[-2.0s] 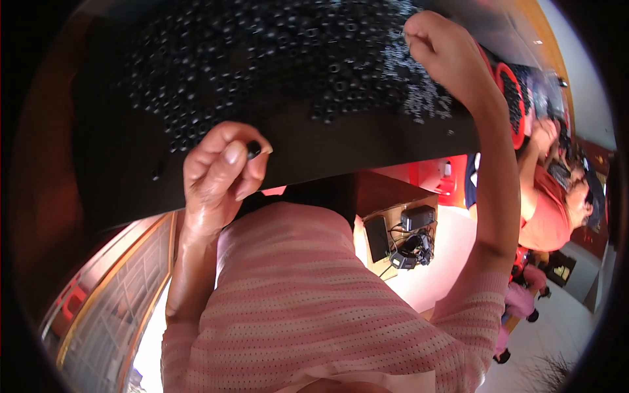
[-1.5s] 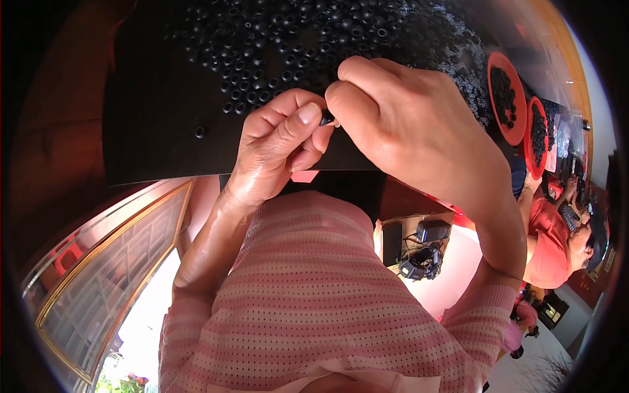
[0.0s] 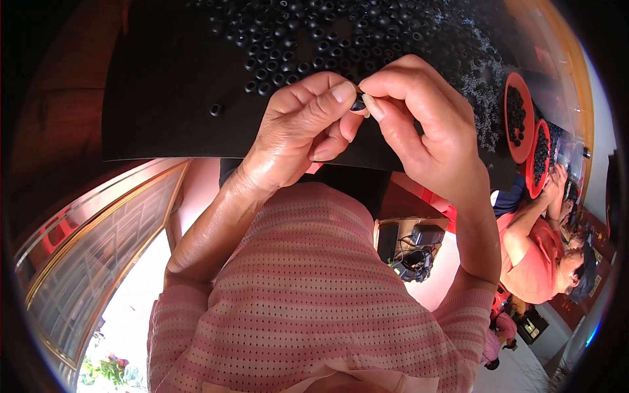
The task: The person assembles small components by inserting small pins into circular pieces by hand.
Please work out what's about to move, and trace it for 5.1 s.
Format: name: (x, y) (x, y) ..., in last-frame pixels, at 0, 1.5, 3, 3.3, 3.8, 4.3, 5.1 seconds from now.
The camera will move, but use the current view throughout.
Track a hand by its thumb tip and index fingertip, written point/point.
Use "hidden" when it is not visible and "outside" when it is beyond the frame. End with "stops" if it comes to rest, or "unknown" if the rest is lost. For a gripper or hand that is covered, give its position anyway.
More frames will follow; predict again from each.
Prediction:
black round bead shell: (358, 102) (331, 76) (352, 98) (356, 102) (359, 108) (361, 113) (366, 118)
small metal spring: (360, 95) (332, 73) (356, 98) (361, 103) hidden hidden hidden
small black plunger pin: hidden (332, 107) (388, 97) (379, 107) (379, 115) (369, 114) (373, 121)
left hand: (340, 78)/(357, 106) (305, 57)/(355, 79) (338, 93)/(355, 82) (342, 96)/(361, 85) (344, 99)/(361, 94) (349, 106)/(364, 95) (350, 109)/(361, 104)
right hand: (376, 98)/(371, 88) (363, 141)/(364, 124) (376, 105)/(379, 97) (384, 108)/(381, 90) (384, 122)/(390, 109) (373, 121)/(377, 114) (375, 127)/(383, 115)

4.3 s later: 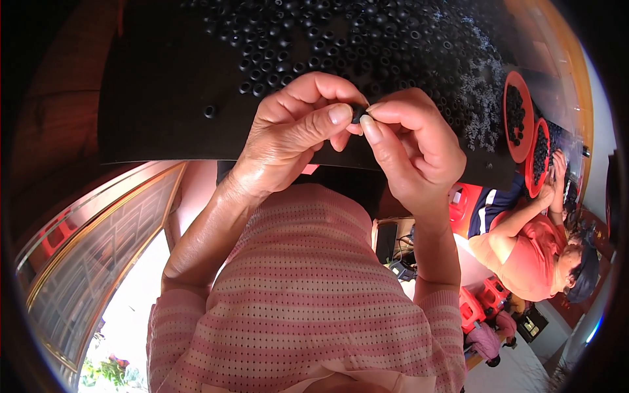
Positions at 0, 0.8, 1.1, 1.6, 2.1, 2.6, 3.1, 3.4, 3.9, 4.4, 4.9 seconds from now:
black round bead shell: (356, 113) (361, 118) (358, 117) (353, 128) (358, 150) (357, 152) hidden hidden hidden hidden hidden
small black plunger pin: (365, 114) (369, 122) (366, 122) (359, 138) (357, 156) hidden hidden hidden hidden hidden hidden
black round bead shell: hidden hidden hidden hidden hidden hidden hidden hidden (449, 124) (382, 134) (359, 125)
left hand: (344, 107)/(359, 95) (345, 109)/(356, 104) (343, 105)/(354, 102) (343, 114)/(355, 107) (354, 128)/(362, 98) (356, 126)/(364, 101) (345, 122)/(361, 123) (360, 134)/(367, 136) (366, 136)/(371, 138) (364, 117)/(377, 135) (346, 108)/(368, 114)
right hand: (368, 121)/(372, 114) (371, 128)/(378, 116) (363, 127)/(373, 117) (354, 143)/(369, 106) (348, 156)/(355, 133) (346, 155)/(361, 136) (524, 116)/(530, 111) (478, 120)/(480, 113) (447, 128)/(455, 119) (380, 138)/(398, 127) (359, 137)/(374, 113)

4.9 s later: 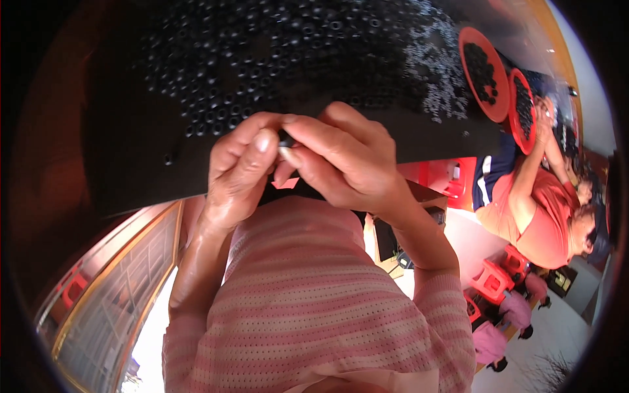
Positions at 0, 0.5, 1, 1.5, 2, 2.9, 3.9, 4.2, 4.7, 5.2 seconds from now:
black round bead shell: (285, 139) (279, 152) (284, 156) (288, 159) (287, 161) (290, 160) (293, 156) stops
left hand: (263, 129)/(296, 124) (271, 150)/(281, 156) (277, 154)/(283, 160) (285, 158)/(289, 164) (285, 160)/(287, 164) (288, 160)/(292, 163) (289, 153)/(290, 160) stops
right hand: (293, 149)/(290, 125) (452, 45)/(452, 41) (441, 39)/(440, 37) (459, 29)/(456, 28) (458, 27)/(455, 25) (455, 31)/(454, 30) (453, 26)/(449, 24) (455, 27)/(452, 24) (448, 27)/(447, 29) (451, 20)/(449, 19)

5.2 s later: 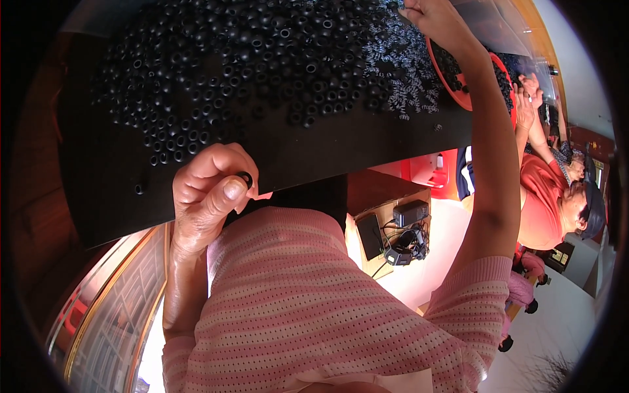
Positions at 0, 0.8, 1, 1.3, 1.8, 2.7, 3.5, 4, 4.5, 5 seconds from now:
small metal spring: hidden hidden (321, 85) (238, 165) hidden hidden hidden hidden hidden hidden
left hand: (239, 183)/(246, 183) (229, 176)/(249, 178) (217, 168)/(248, 170) (218, 164)/(245, 167) (226, 169)/(253, 166) (236, 169)/(254, 173) (250, 186)/(261, 183) (247, 185)/(261, 180) (248, 180)/(259, 181) (228, 168)/(252, 175)
right hand: (418, 10)/(416, 9) (423, 20)/(423, 21) (334, 84)/(331, 78) (254, 159)/(257, 153) (255, 169)/(235, 163) (231, 51)/(238, 49) (240, 47)/(238, 44) (235, 49)/(232, 46) (240, 42)/(240, 40) (253, 117)/(233, 112)

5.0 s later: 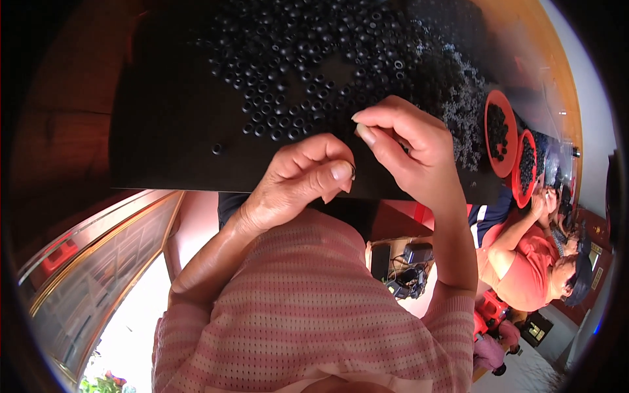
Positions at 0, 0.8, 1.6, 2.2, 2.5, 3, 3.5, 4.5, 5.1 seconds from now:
black round bead shell: (352, 172) (346, 174) (348, 173) (351, 181) (350, 177) (343, 181) (343, 185) (338, 189) (343, 182)
small black plunger pin: hidden (357, 173) (358, 173) (359, 179) (360, 177) (350, 187) (350, 191) (338, 196) hidden
left hand: (343, 161)/(349, 174) (341, 162)/(344, 174) (341, 162)/(349, 172) (345, 168)/(352, 181) (345, 163)/(351, 177) (334, 168)/(344, 181) (335, 171)/(345, 186) (327, 167)/(334, 184) (336, 160)/(331, 193)
right hand: (370, 128)/(361, 119) (362, 176)/(360, 165) (365, 176)/(362, 165) (368, 181)/(370, 177) (360, 182)/(364, 174) (344, 193)/(356, 183) (343, 194)/(358, 187) (331, 194)/(344, 180) (331, 193)/(345, 164)

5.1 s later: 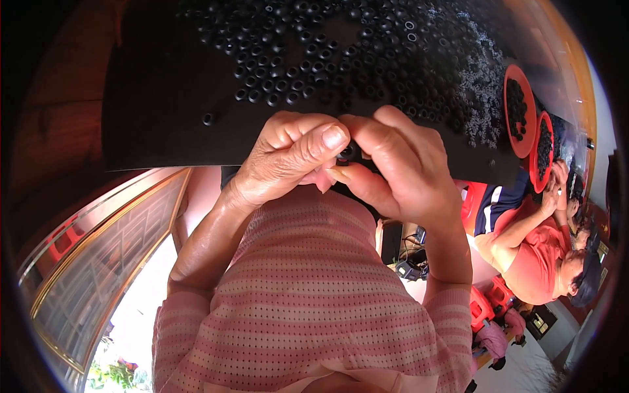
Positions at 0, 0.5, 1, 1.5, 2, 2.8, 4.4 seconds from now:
black round bead shell: (347, 152) (354, 168) hidden hidden hidden hidden hidden
black round bead shell: hidden hidden hidden hidden (411, 141) (351, 139) hidden
left hand: (337, 126)/(333, 165) (348, 146)/(343, 177) (355, 149)/(330, 186) (354, 149)/(331, 183) (357, 134)/(358, 162) (339, 124)/(359, 122) unknown
right hand: (333, 166)/(349, 132) (354, 170)/(384, 173) (520, 112)/(522, 112) (452, 129)/(462, 127) (406, 146)/(426, 133) (346, 148)/(364, 130) (491, 87)/(490, 81)

